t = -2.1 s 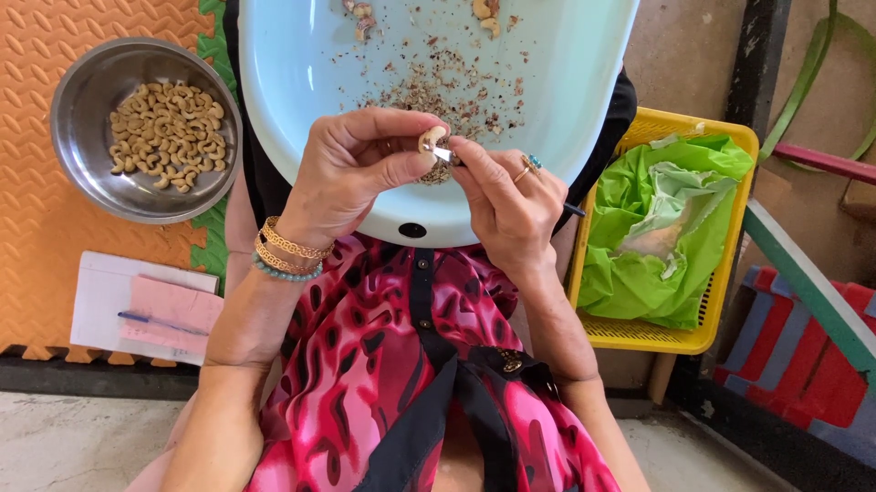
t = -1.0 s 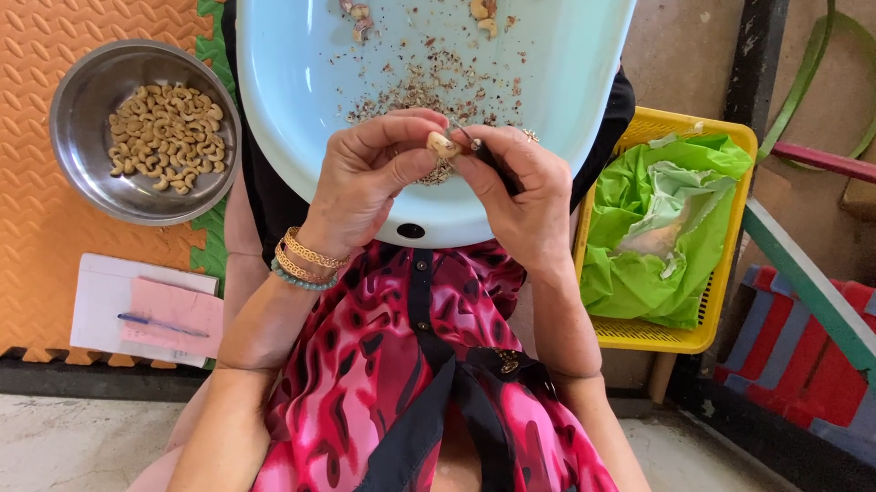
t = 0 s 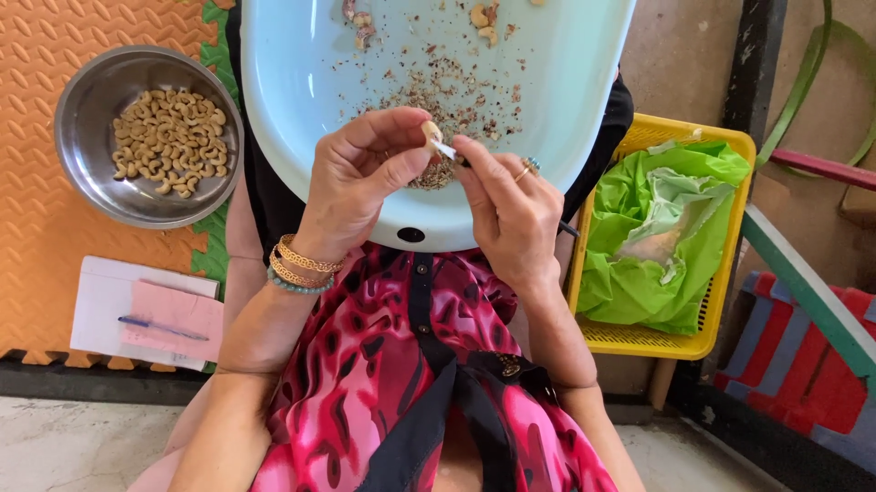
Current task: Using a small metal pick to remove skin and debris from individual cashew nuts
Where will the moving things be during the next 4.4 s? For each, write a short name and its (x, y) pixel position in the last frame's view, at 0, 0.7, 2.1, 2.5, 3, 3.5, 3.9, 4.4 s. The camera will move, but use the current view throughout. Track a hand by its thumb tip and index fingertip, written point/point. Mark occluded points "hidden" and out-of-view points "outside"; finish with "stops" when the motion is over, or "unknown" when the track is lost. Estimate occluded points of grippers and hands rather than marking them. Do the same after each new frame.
pale cashew nut: (431, 133) (432, 136) (429, 144) (426, 135) (433, 151) (429, 147) stops
left hand: (429, 155)/(424, 116) (430, 159)/(423, 127) (418, 158)/(421, 125) (414, 146)/(416, 123) (420, 161)/(426, 131) (428, 156)/(432, 127) (442, 159)/(442, 123) (433, 159)/(428, 126)
right hand: (465, 167)/(456, 140) (464, 165)/(456, 143) (462, 165)/(451, 137) (458, 170)/(447, 146) (464, 152)/(453, 130) (452, 168)/(435, 149) (455, 164)/(458, 128) (463, 172)/(450, 149)

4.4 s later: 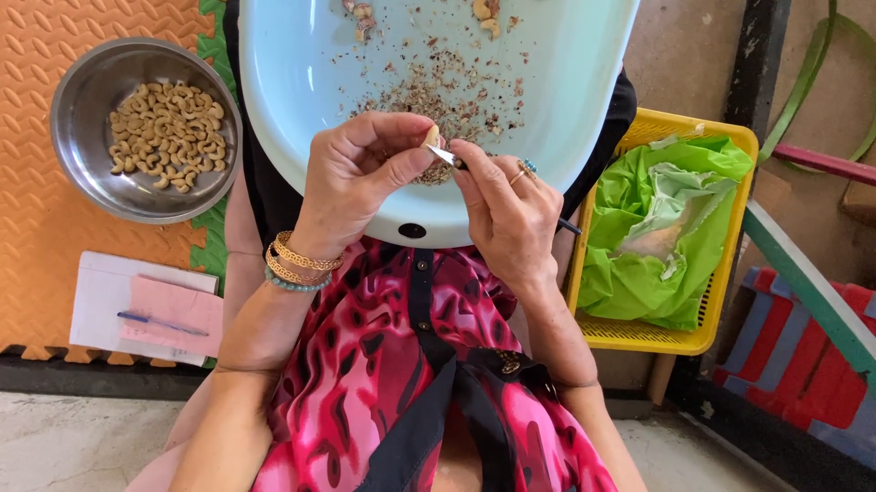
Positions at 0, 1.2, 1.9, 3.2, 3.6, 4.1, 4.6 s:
small black-handled metal pick: (457, 163) (455, 159) (483, 167) (476, 166) (326, 208) (322, 204) (436, 136)
pale cashew nut: (431, 138) (433, 148) (440, 146) (427, 162) (292, 211) (290, 205) (372, 121)
left hand: (434, 154)/(429, 120) (429, 154)/(431, 128) (445, 149)/(447, 121) (434, 177)/(428, 150) (298, 227)/(297, 205) (298, 219)/(291, 199) (376, 142)/(369, 120)
right hand: (465, 168)/(452, 144) (463, 167)/(451, 140) (451, 162)/(453, 132) (445, 165)/(440, 144) (311, 216)/(295, 200) (303, 214)/(290, 196) (434, 142)/(417, 115)

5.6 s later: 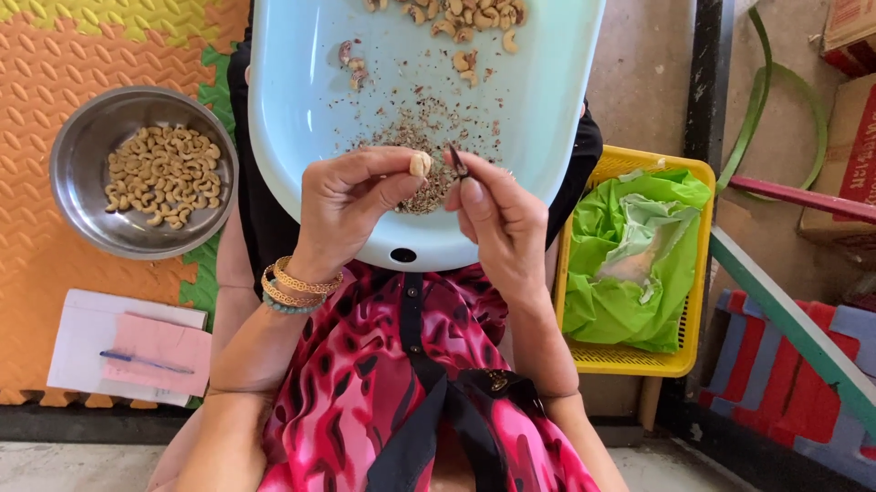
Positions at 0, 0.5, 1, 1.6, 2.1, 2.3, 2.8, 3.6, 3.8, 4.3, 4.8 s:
small black-handled metal pick: (461, 169) (434, 182) (434, 181) (438, 179) (435, 178) (434, 178) (437, 182) (449, 180) (457, 175) (448, 180) (445, 184)
right hand: (469, 186)/(451, 157) (447, 199)/(430, 167) (443, 199)/(429, 165) (449, 197)/(436, 165) (446, 197)/(435, 167) (445, 197)/(432, 168) (440, 193)/(436, 162) (456, 196)/(451, 165) (464, 187)/(459, 157) (452, 184)/(442, 160) (455, 191)/(448, 169)

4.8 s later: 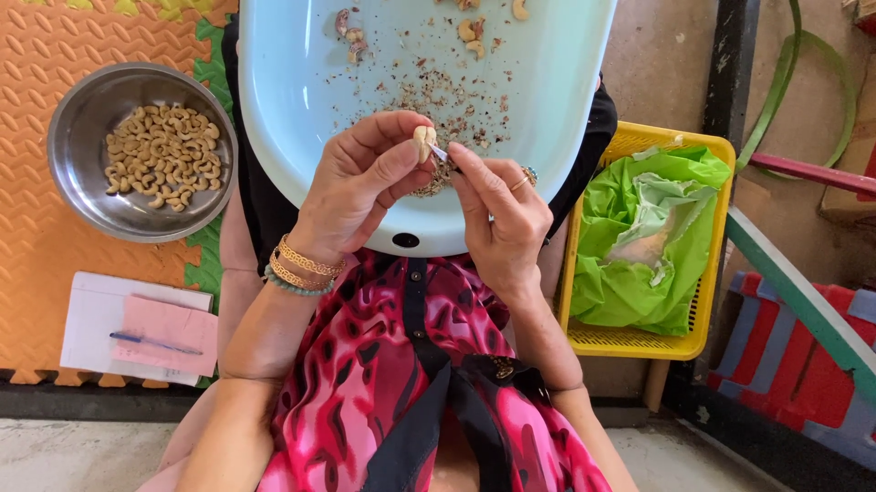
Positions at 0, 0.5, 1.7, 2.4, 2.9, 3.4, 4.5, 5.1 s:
small black-handled metal pick: (450, 163) (449, 160) (526, 138) (539, 133) (537, 133) (539, 130) (477, 152) (453, 159)
pale cashew nut: (424, 141) (423, 142) (190, 107) hidden hidden hidden hidden hidden
pale cashew nut: (465, 30) (465, 30) (465, 30) (465, 30) (484, 34) (502, 37) (460, 121) (435, 133)
left hand: (415, 145)/(426, 126) (413, 149)/(417, 129) (195, 102)/(166, 99) (452, 35)/(448, 13) (468, 33)/(473, 27) (491, 54)/(493, 46) (439, 130)/(460, 110) (416, 146)/(434, 125)
right hand: (461, 170)/(453, 146) (459, 169)/(450, 144) (519, 149)/(512, 116) (532, 146)/(526, 113) (532, 144)/(523, 115) (537, 142)/(524, 113) (480, 159)/(468, 133) (462, 166)/(451, 138)

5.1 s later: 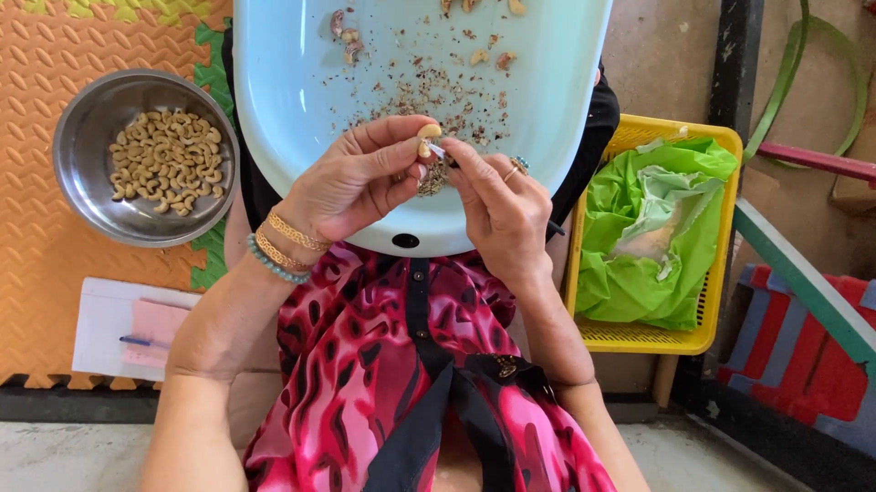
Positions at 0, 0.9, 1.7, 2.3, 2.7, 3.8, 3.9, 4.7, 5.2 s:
small black-handled metal pick: (449, 159) (449, 156) (462, 160) (447, 158) (449, 163) (461, 158) (476, 164) (486, 151) (439, 165)
right hand: (458, 166)/(446, 138) (459, 164)/(450, 141) (466, 164)/(455, 140) (462, 166)/(443, 156) (454, 165)/(446, 147) (465, 160)/(453, 139) (453, 161)/(463, 129) (472, 145)/(463, 124) (445, 171)/(432, 146)

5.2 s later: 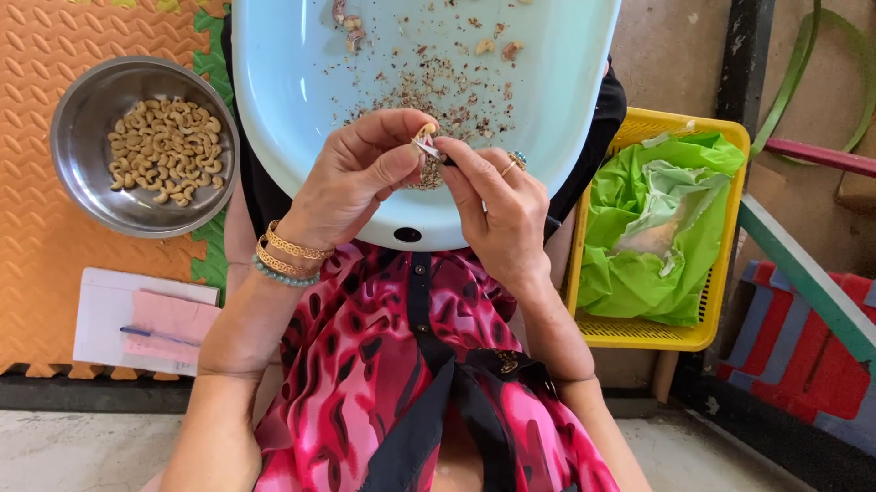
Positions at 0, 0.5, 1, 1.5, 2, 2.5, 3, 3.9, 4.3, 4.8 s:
small black-handled metal pick: (443, 157) (440, 153) (455, 150) (456, 149) (448, 146) (457, 153) (440, 147) (468, 137) (482, 120) (467, 141)
left hand: (416, 149)/(426, 120) (418, 149)/(425, 120) (411, 144)/(424, 128) (412, 141)/(426, 126) (415, 143)/(428, 123) (413, 143)/(426, 122) (412, 145)/(422, 120) (429, 131)/(433, 107) (424, 126)/(434, 103) (420, 130)/(435, 105)
right hand: (450, 163)/(437, 137) (449, 157)/(442, 136) (461, 156)/(450, 135) (461, 156)/(456, 133) (458, 151)/(444, 140) (455, 155)/(447, 135) (445, 155)/(442, 133) (446, 136)/(448, 133) (492, 127)/(473, 101) (471, 143)/(460, 123)

